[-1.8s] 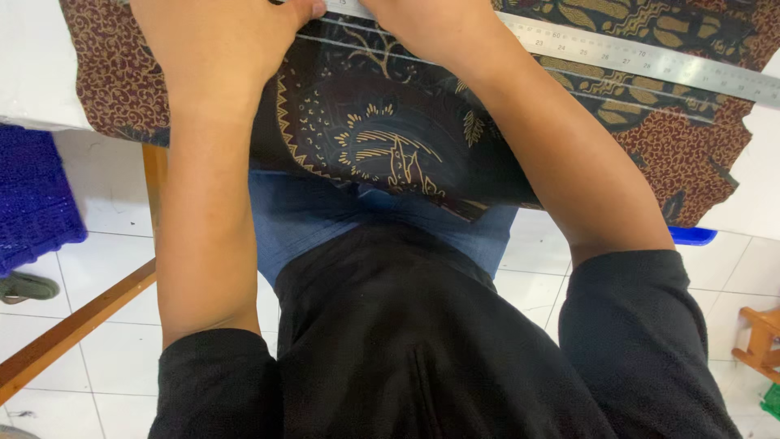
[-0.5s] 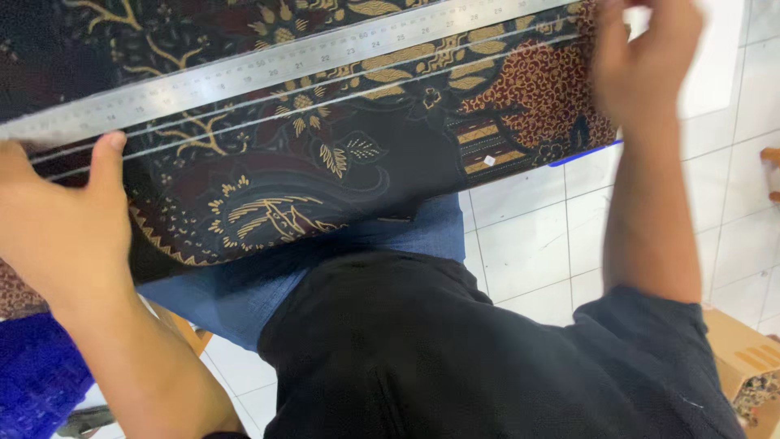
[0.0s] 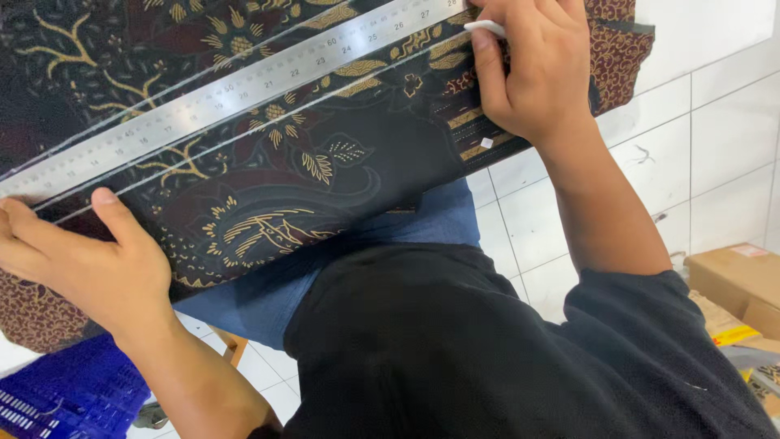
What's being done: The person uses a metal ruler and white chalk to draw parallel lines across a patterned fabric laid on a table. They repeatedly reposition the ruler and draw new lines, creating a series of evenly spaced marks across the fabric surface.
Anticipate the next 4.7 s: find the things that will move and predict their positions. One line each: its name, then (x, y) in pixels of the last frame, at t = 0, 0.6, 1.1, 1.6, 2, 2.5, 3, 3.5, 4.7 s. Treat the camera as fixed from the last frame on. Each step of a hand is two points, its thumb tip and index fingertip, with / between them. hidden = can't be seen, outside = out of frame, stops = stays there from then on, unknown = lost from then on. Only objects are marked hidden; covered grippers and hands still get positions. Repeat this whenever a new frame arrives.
long metal ruler: (232, 95) (251, 107) (251, 87) (238, 76) (235, 72) (222, 67) (205, 64) (174, 95) (124, 166)
white tailor's chalk: (485, 27) (493, 33) (485, 28) (486, 16) (482, 16) (481, 19) (483, 9) (470, 1) hidden
left hand: (110, 215)/(12, 203) (116, 215)/(33, 205) (114, 214)/(42, 210) (125, 206)/(39, 197) (132, 215)/(49, 204) (129, 211)/(52, 201) (129, 206)/(38, 198) (119, 217)/(20, 220) (93, 259)/outside
right hand: (491, 32)/(488, 30) (486, 27)/(485, 21) (489, 31)/(487, 5) (488, 21)/outside (478, 17)/outside (476, 16)/(476, 9) (483, 10)/outside (473, 12)/outside (505, 3)/outside

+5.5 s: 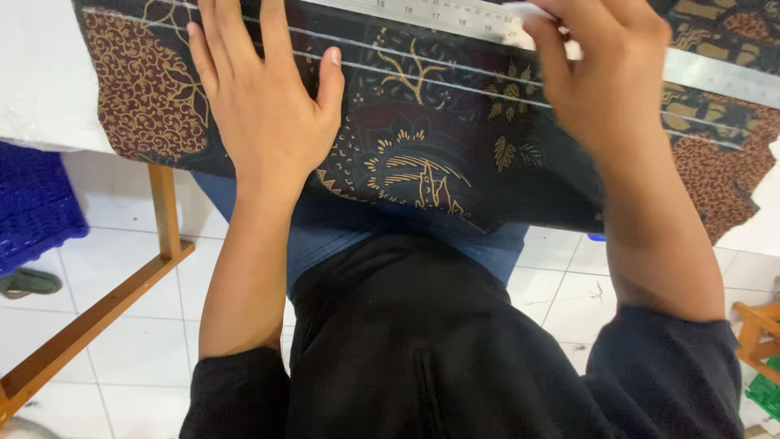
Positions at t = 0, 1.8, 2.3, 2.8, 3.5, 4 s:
long metal ruler: (497, 23) (497, 23) (497, 23) (497, 23) (497, 23) (551, 38)
white tailor's chalk: (526, 12) hidden hidden outside hidden hidden
left hand: (331, 56)/outside (314, 42)/outside (325, 8)/outside (372, 13)/outside (339, 20)/outside (341, 33)/outside

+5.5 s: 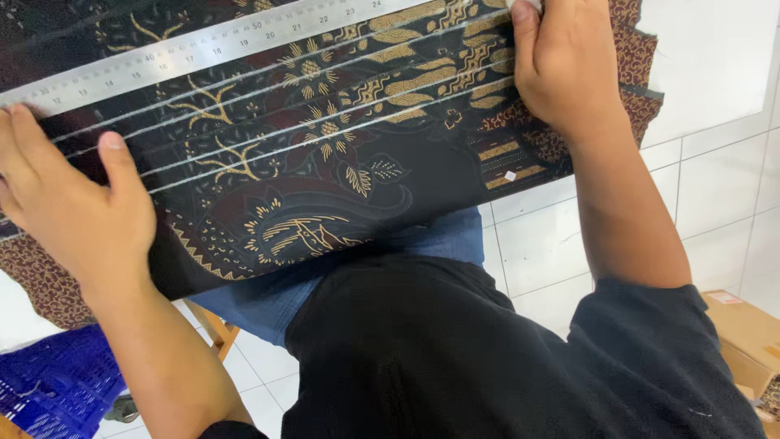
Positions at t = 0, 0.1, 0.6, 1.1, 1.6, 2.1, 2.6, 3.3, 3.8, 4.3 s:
long metal ruler: (260, 32) (257, 33) (261, 5) outside (156, 24) (169, 72) (170, 72) (167, 71) (166, 59) (258, 33)
white tailor's chalk: hidden hidden outside outside (489, 7) hidden hidden hidden outside (505, 4)
left hand: (117, 160)/(24, 119) (110, 163)/(23, 120) (106, 194)/(46, 161) (99, 189)/(43, 153) (74, 168)/(2, 145) (53, 189)/outside (54, 187)/outside (60, 183)/outside (75, 174)/(8, 156) (110, 176)/(50, 146)

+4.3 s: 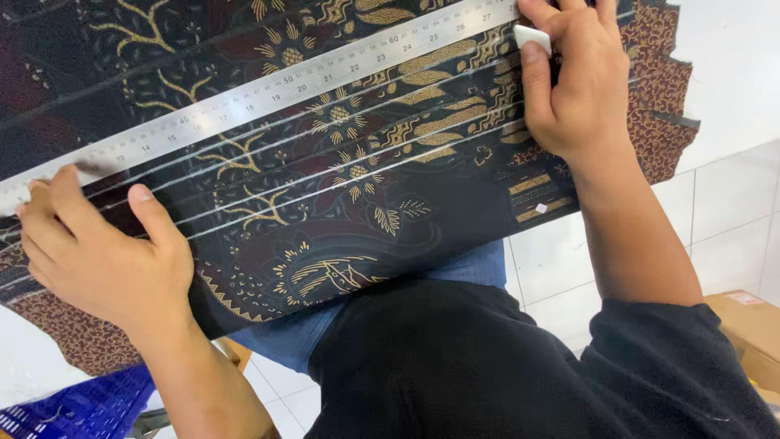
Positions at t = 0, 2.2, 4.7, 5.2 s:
long metal ruler: (292, 85) (280, 49) stops
left hand: (137, 215)/(79, 189) (177, 202)/(70, 175) (167, 227)/(79, 197) (170, 217)/(96, 186)

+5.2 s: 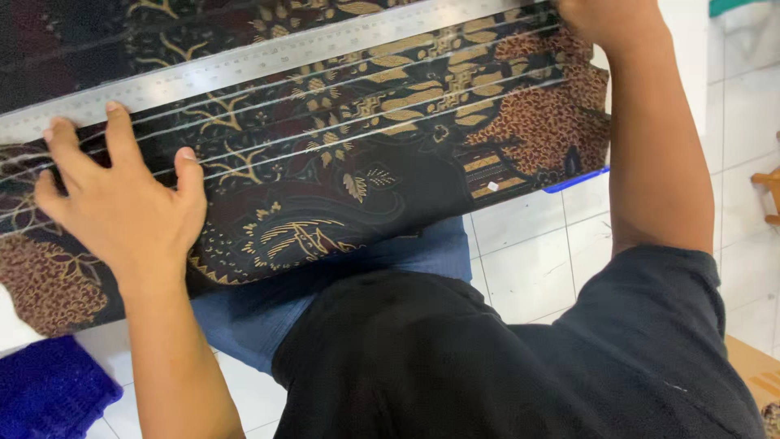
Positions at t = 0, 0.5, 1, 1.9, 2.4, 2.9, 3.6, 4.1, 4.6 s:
long metal ruler: (292, 50) (280, 55) (277, 51) (290, 62) (293, 63) (284, 66) (281, 72) (251, 73) (296, 46)
white tailor's chalk: hidden hidden (434, 48) (441, 63) (431, 56) (433, 57) (437, 66) (426, 64) (454, 64)
left hand: (172, 177)/(115, 136) (173, 172)/(116, 127) (184, 168)/(113, 108) (198, 159)/(114, 116) (197, 169)/(107, 125) (194, 169)/(102, 123) (186, 177)/(88, 132) (188, 171)/(98, 126) (212, 155)/(134, 115)

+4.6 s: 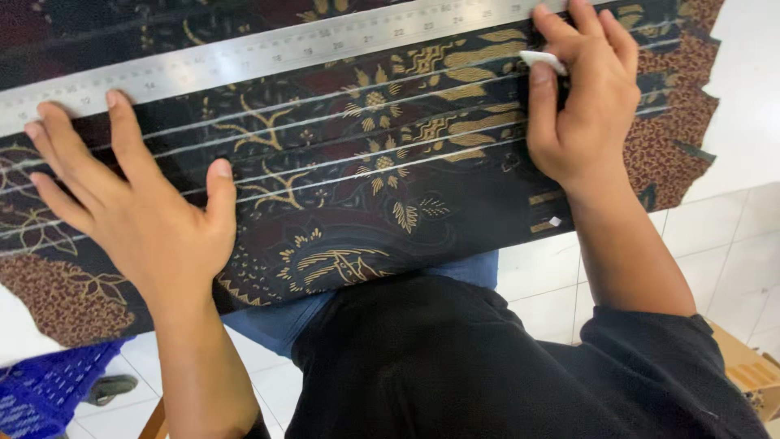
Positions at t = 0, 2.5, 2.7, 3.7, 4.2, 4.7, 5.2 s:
long metal ruler: (329, 39) (328, 86) (328, 86) (328, 86) (328, 86) (146, 76) (303, 21)
white tailor's chalk: (542, 60) hidden outside outside (99, 86) (246, 63) (395, 40)
left hand: (218, 161)/(115, 105) (217, 167)/(117, 107) (214, 162)/(102, 109) (160, 200)/(3, 147) (139, 206)/outside (139, 197)/(7, 157) (152, 186)/(40, 154)

